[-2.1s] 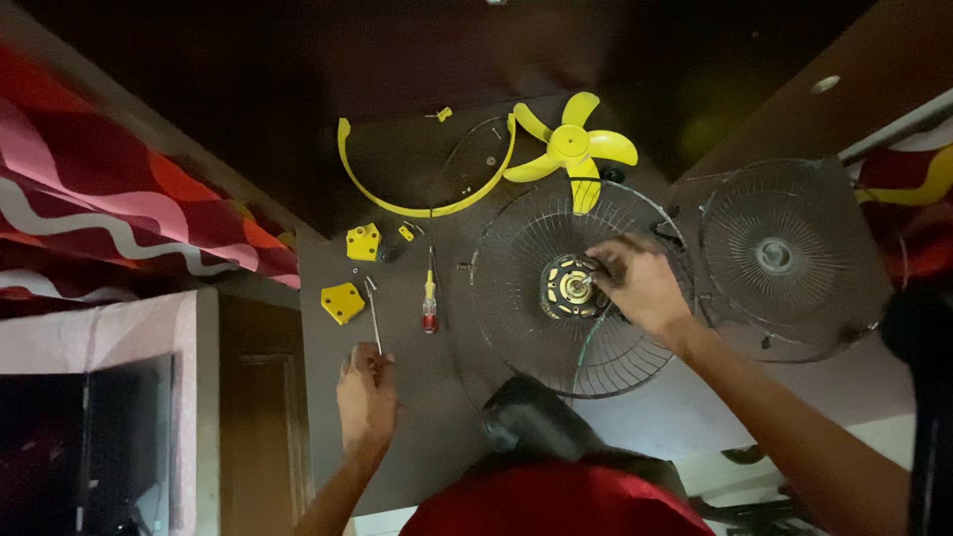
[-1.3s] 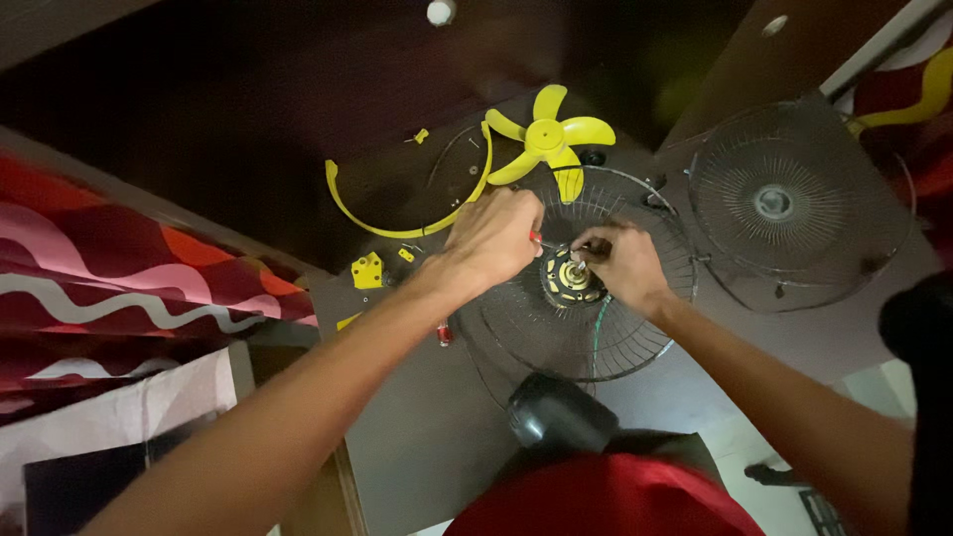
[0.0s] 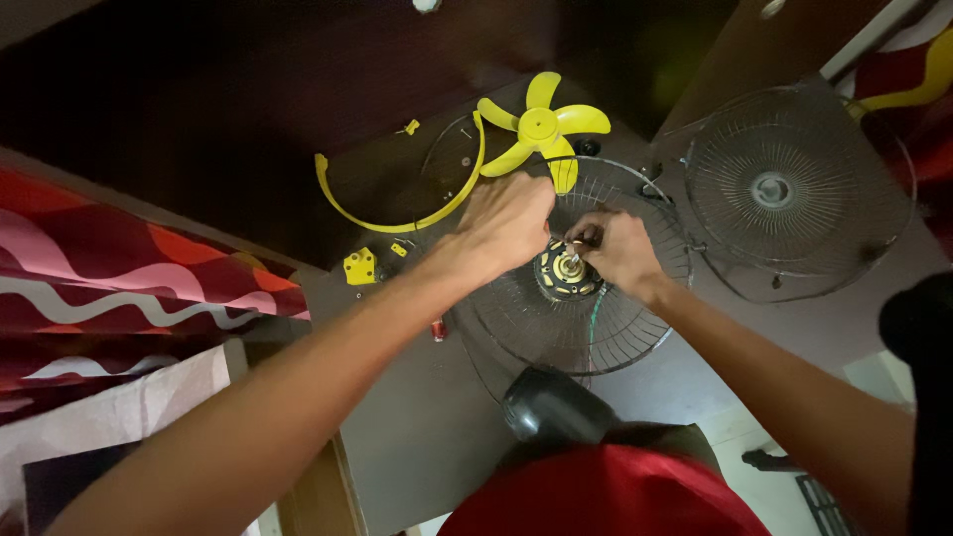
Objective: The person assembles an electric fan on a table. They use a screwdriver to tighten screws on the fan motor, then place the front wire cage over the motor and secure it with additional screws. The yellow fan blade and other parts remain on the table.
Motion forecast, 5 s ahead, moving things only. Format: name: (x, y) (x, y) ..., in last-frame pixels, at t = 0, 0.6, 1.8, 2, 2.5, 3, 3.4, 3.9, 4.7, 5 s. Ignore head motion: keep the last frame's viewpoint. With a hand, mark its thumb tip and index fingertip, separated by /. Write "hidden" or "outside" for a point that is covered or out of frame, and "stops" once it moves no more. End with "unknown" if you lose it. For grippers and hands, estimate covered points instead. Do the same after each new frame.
red-handled screwdriver: (552, 234) hidden (571, 230) (571, 231) (573, 229) (574, 226) (575, 221) (575, 215) stops
left hand: (533, 222)/(533, 216) (549, 209)/(561, 207) (558, 214)/(555, 200) (564, 215)/(562, 201) (565, 213)/(562, 199) (568, 209)/(568, 202) (562, 199)/(564, 187) (574, 205)/(581, 191) (605, 194)/(598, 167) (581, 195)/(595, 187)
right hand: (574, 253)/(571, 237) (581, 257)/(578, 228) (573, 290)/(576, 242) (559, 293)/(576, 248) (566, 303)/(580, 260) (565, 273)/(583, 255) (565, 277)/(577, 258) (566, 279)/(581, 259) (573, 272)/(580, 258) (574, 272)/(580, 257)

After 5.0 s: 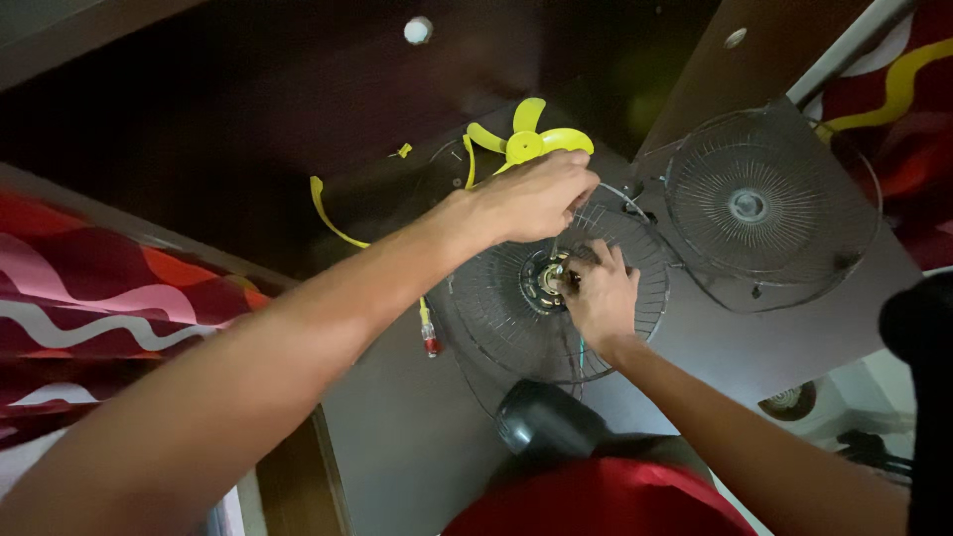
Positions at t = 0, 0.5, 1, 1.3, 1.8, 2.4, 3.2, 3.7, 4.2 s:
left hand: (559, 213)/(573, 205) (576, 211)/(587, 180) (585, 213)/(577, 191) (564, 223)/(573, 214) (572, 220)/(588, 178) (582, 205)/(580, 188) (588, 208)/(577, 202) (581, 219)/(586, 180) (560, 210)/(563, 200)

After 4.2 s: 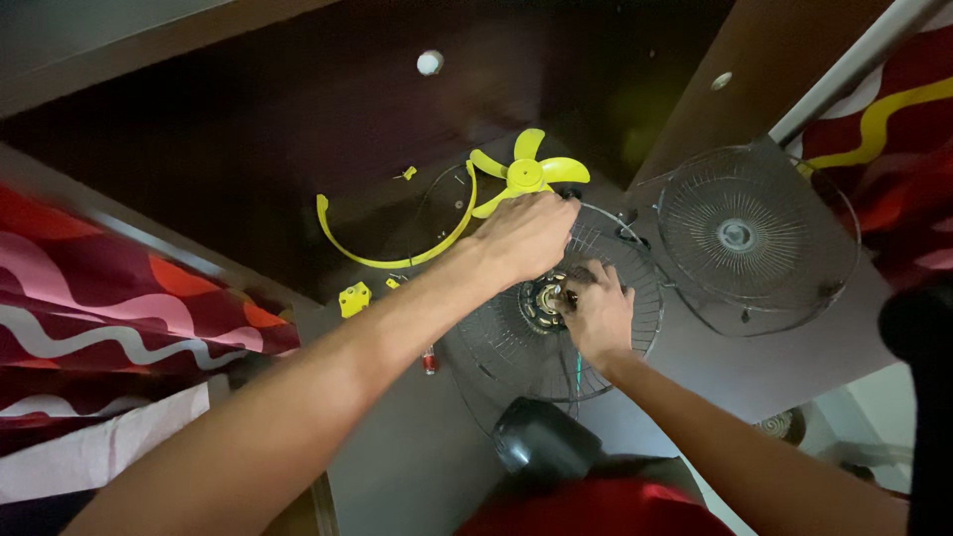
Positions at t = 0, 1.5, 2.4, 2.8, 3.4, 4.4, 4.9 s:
red-handled screwdriver: hidden hidden (558, 276) (559, 272) (560, 268) (565, 259) (564, 258)
left hand: (556, 232)/(558, 222) (585, 228)/(568, 224) (555, 249)/(558, 244) (569, 246)/(572, 233) (552, 239)/(569, 227) (572, 240)/(570, 230) (557, 241)/(564, 233)

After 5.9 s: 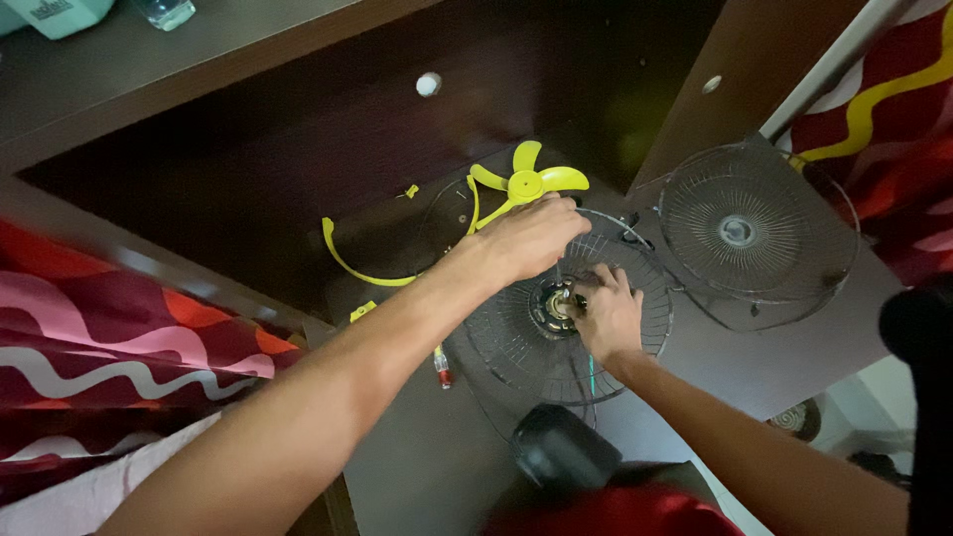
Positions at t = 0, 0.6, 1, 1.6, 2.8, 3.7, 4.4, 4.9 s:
red-handled screwdriver: (561, 256) (561, 257) (556, 260) (515, 206) (508, 303) (460, 345) (483, 331) (483, 331)
left hand: (557, 246)/(585, 231) (555, 251)/(568, 233) (552, 246)/(569, 234) (522, 208)/(509, 197) (563, 280)/(549, 270) (469, 347)/(453, 319) (581, 357)/(532, 303) (582, 338)/(546, 276)
right hand: (566, 311)/(571, 296) (574, 317)/(574, 292) (606, 319)/(615, 280) (639, 327)/(648, 304) (653, 294)/(641, 304) (652, 295)/(642, 306) (661, 309)/(656, 321) (654, 307)/(639, 315)

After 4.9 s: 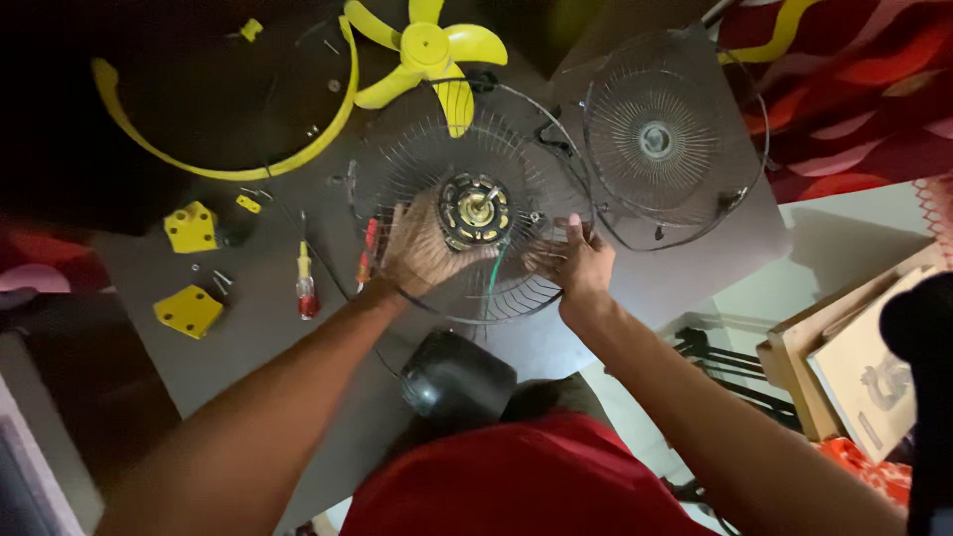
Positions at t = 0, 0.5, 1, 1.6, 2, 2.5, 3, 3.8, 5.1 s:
red-handled screwdriver: (366, 262) (366, 262) (366, 262) (366, 262) (366, 262) (366, 262) (297, 268) (337, 147) (425, 169)
wire fan cage with motor: (474, 205) (469, 202) (465, 206) (466, 203) (477, 206) (449, 210) (451, 214) (459, 218) (464, 215)
left hand: (494, 256)/(452, 174) (476, 256)/(458, 190) (474, 262)/(447, 184) (469, 256)/(442, 182) (416, 263)/(396, 185) (332, 294)/(306, 269) (334, 261)/(315, 239) (401, 123)/(364, 98) (448, 156)/(419, 118)
right hand: (575, 218)/(556, 226) (573, 209)/(556, 217) (569, 210)/(552, 217) (569, 211)/(552, 218) (580, 212)/(576, 214) (453, 222)/(465, 198) (453, 230)/(460, 208) (470, 249)/(460, 211) (468, 244)/(478, 214)

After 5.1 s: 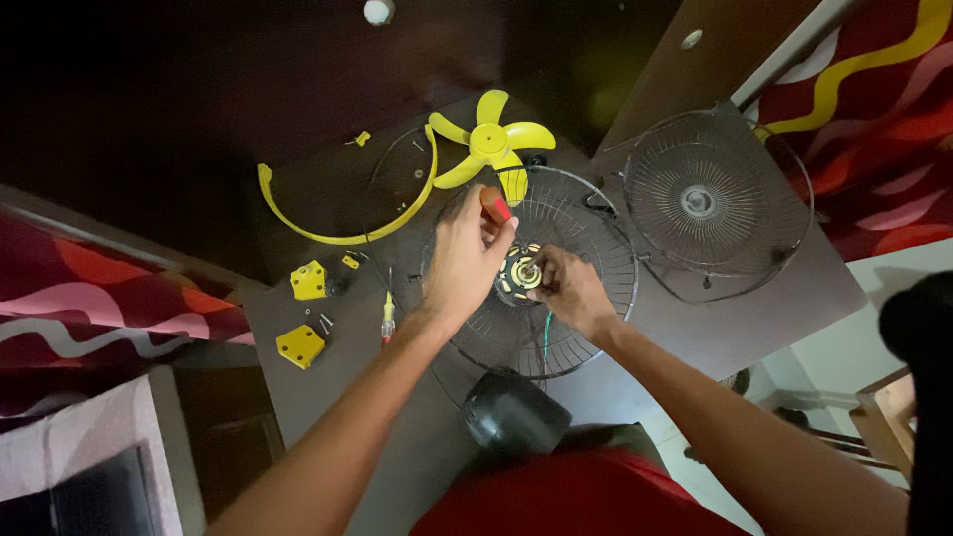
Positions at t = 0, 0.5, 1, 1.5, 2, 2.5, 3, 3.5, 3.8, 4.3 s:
red-handled screwdriver: (503, 220) (504, 217) (513, 224) (533, 214) (538, 210) (540, 216) (550, 217) (561, 210) (550, 222) (538, 216)
left hand: (516, 221)/(496, 196) (515, 218)/(497, 207) (522, 228)/(509, 206) (518, 206)/(520, 193) (520, 206)/(529, 192) (524, 222)/(522, 200) (542, 220)/(546, 203) (545, 221)/(548, 207) (527, 210)/(535, 201) (527, 216)/(530, 187)
right hand: (531, 296)/(539, 272) (530, 295)/(537, 268) (531, 297)/(535, 269) (531, 295)/(536, 266) (533, 292)/(538, 264) (532, 292)/(535, 263) (530, 269)/(542, 261) stops

